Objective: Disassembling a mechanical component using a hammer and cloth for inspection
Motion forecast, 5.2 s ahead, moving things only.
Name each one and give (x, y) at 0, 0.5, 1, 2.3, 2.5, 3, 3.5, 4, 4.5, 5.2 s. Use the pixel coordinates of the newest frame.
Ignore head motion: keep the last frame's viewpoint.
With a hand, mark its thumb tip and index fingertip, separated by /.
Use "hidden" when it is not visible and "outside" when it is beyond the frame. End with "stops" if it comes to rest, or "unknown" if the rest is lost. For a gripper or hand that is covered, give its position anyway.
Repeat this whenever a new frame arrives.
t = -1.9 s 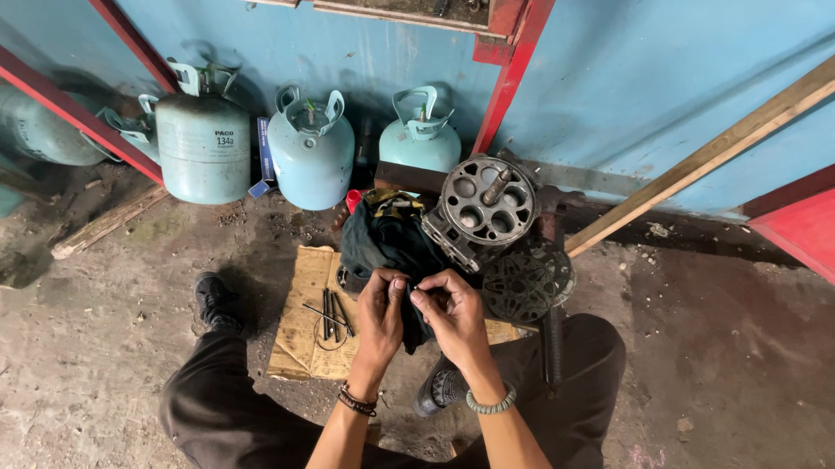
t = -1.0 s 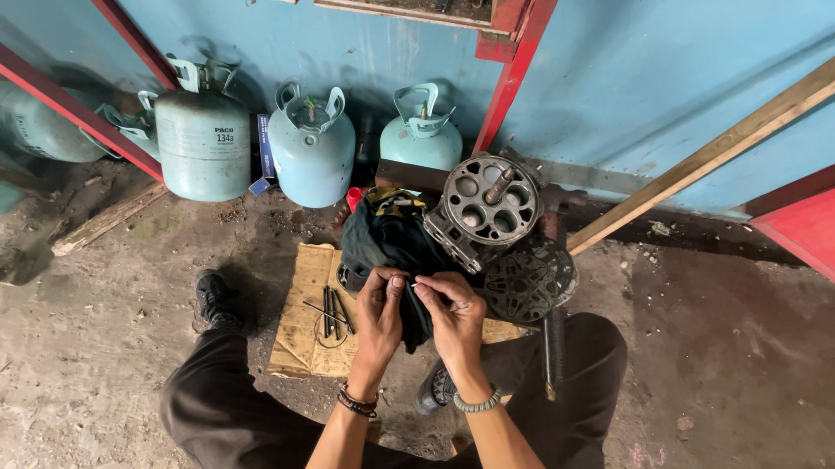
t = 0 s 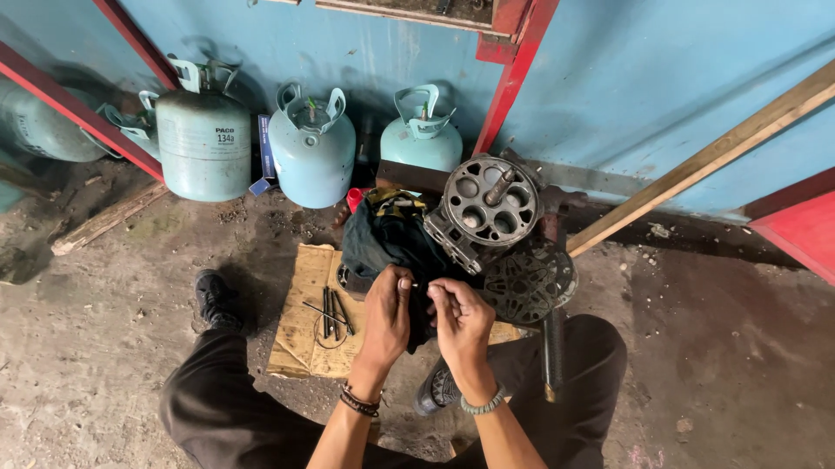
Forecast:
small metal dowel pin: (417, 286) (418, 287) (447, 309) hidden hidden hidden hidden hidden hidden hidden
right hand: (433, 287)/(429, 286) (418, 295)/(432, 269) (451, 311)/(453, 304) (537, 223)/(532, 227) (540, 226)/(532, 224) (537, 222)/(527, 216) (534, 221)/(529, 218) (534, 221)/(530, 218) (554, 206)/(548, 206) (545, 217)/(534, 209)

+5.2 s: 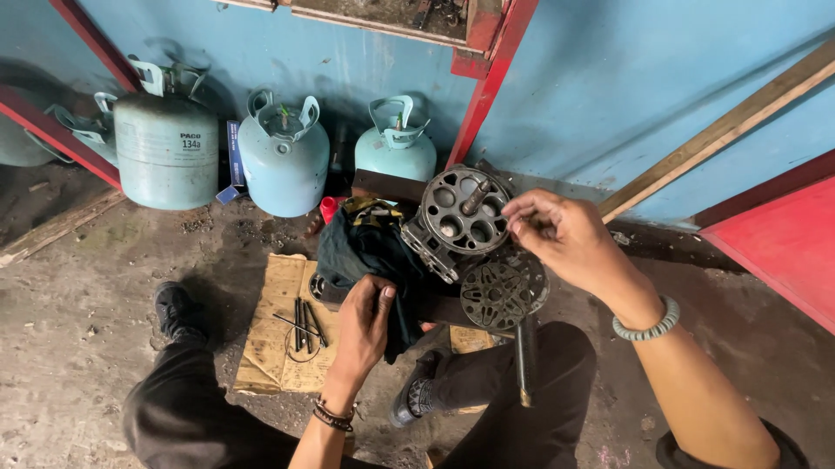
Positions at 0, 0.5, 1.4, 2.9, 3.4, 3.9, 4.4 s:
right hand: (515, 227)/(505, 219) (516, 225)/(507, 216) (515, 214)/(504, 210) (514, 227)/(505, 220) (508, 232)/(504, 222) (501, 231)/(500, 225) (499, 233)/(496, 232)

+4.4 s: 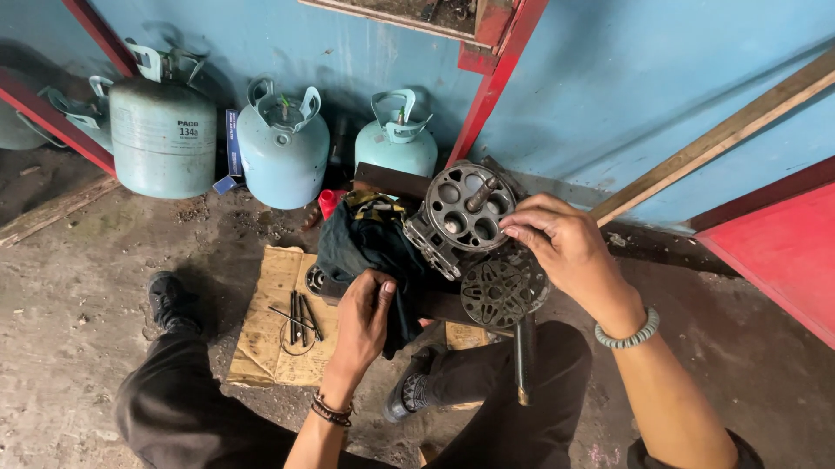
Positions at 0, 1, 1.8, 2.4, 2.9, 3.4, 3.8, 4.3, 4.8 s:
small metal dowel pin: hidden hidden hidden hidden hidden hidden hidden (433, 329) (416, 310)
left hand: (392, 283)/(393, 292) (393, 283)/(393, 293) (391, 287)/(392, 296) (393, 290)/(394, 289) (376, 304)/(373, 259) (409, 339)/(402, 300) (408, 349)/(418, 307) (388, 326)/(382, 313) (393, 309)/(390, 295)
right hand: (506, 230)/(502, 229) (511, 227)/(509, 223) (508, 233)/(509, 231) (538, 261)/(531, 236) (464, 334)/(458, 309) (413, 349)/(404, 327) (416, 361)/(407, 344) (439, 334)/(439, 330) (417, 319)/(416, 311)

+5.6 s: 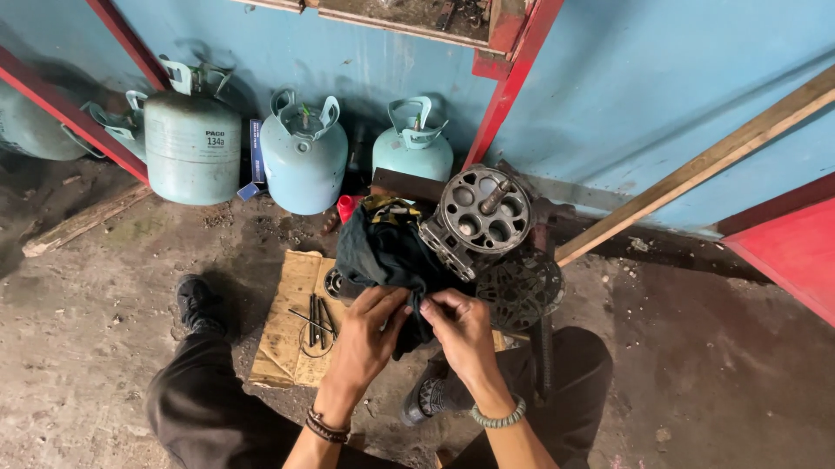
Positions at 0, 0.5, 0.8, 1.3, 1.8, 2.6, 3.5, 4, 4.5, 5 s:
right hand: (420, 311)/(418, 312) (419, 302)/(422, 302) (425, 308)/(422, 295) (420, 303)/(420, 305) (426, 300)/(418, 304) (423, 301)/(428, 292) (419, 302)/(416, 301) (419, 299)/(419, 298) (427, 298)/(422, 317) (418, 304)/(424, 298)

